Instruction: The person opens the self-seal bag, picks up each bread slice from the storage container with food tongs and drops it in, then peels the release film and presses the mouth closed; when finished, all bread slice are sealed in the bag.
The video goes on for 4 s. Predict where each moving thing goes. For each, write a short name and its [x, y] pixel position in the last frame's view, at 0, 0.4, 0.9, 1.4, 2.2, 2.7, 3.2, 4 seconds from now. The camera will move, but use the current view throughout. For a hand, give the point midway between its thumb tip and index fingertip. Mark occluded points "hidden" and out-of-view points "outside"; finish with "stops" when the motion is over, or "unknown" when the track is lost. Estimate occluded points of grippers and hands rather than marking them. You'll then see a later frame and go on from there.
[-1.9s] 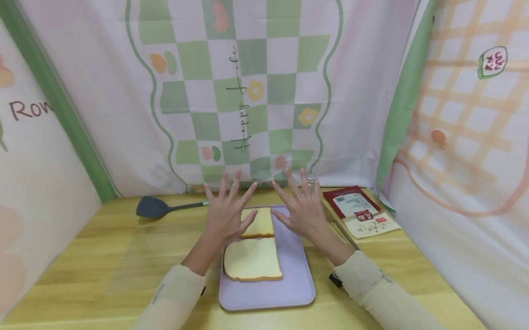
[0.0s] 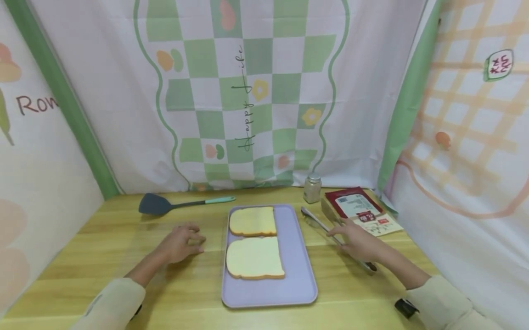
left hand: [215, 244] [216, 246] [216, 243] [214, 240] [214, 239] [210, 233] [211, 232] [210, 243]

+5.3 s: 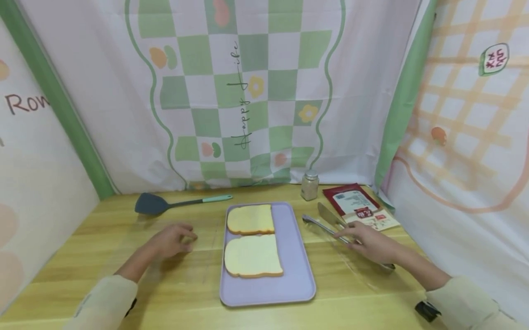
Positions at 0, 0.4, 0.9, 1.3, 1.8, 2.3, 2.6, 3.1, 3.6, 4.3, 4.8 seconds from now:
left hand: [206, 244] [209, 242] [206, 239] [206, 237] [205, 233] [203, 227] [201, 221] [200, 224] [190, 229] [177, 243] [172, 237]
right hand: [351, 241] [349, 240] [263, 228] [227, 240] [223, 250] [223, 249] [225, 251] [215, 244] [209, 245] [211, 246] [214, 250]

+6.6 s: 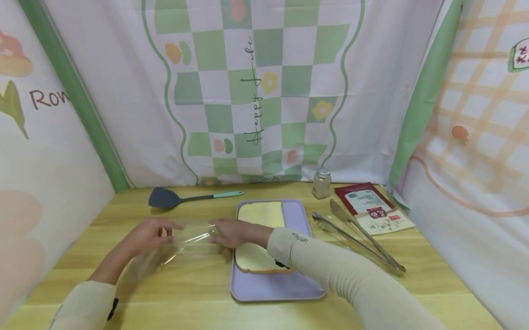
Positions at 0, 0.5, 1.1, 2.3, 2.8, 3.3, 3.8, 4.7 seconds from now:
right hand: [218, 229] [215, 229] [213, 233] [219, 244] [221, 247] [222, 247] [222, 247] [226, 254]

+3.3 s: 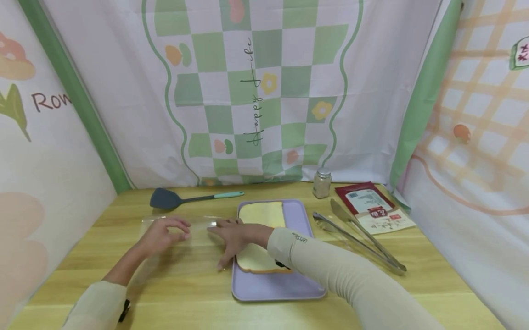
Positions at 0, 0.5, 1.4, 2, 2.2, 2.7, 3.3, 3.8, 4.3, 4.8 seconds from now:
right hand: [223, 247] [223, 247] [227, 254] [240, 246] [252, 240] [290, 232] [340, 236] [356, 241] [364, 243] [368, 238]

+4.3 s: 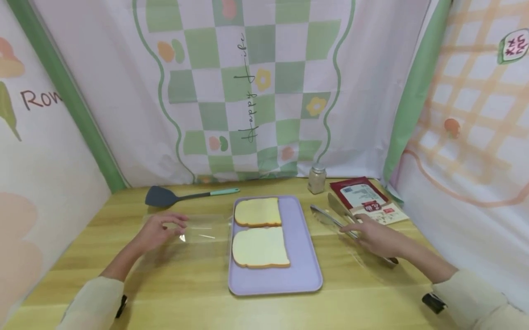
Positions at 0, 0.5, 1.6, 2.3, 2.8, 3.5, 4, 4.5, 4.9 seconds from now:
metal food tongs: [352, 234] [357, 231] [338, 246] [333, 243] [330, 238] [329, 236] [326, 237] stops
right hand: [358, 237] [362, 232] [339, 237] [334, 236] [331, 234] [332, 233] [329, 233] stops

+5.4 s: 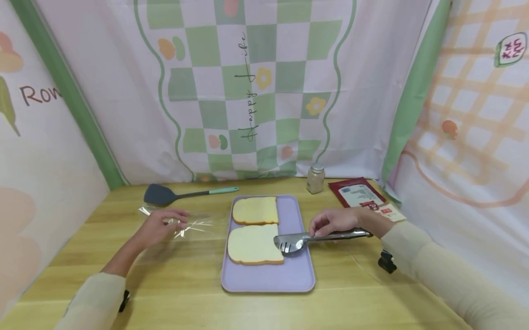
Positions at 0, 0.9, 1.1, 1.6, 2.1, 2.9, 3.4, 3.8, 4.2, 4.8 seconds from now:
metal food tongs: [322, 237] [328, 237] [327, 238] [321, 238] [316, 238] [316, 236] [300, 235] [288, 238] [277, 240] [263, 241]
pale bread slice: [255, 244] [258, 240] [257, 241] [255, 243] [255, 242] [252, 236] [237, 231] [227, 235] [218, 234] [206, 234]
right hand: [325, 237] [330, 235] [329, 237] [324, 236] [319, 236] [317, 232] [301, 231] [289, 234] [280, 235] [265, 235]

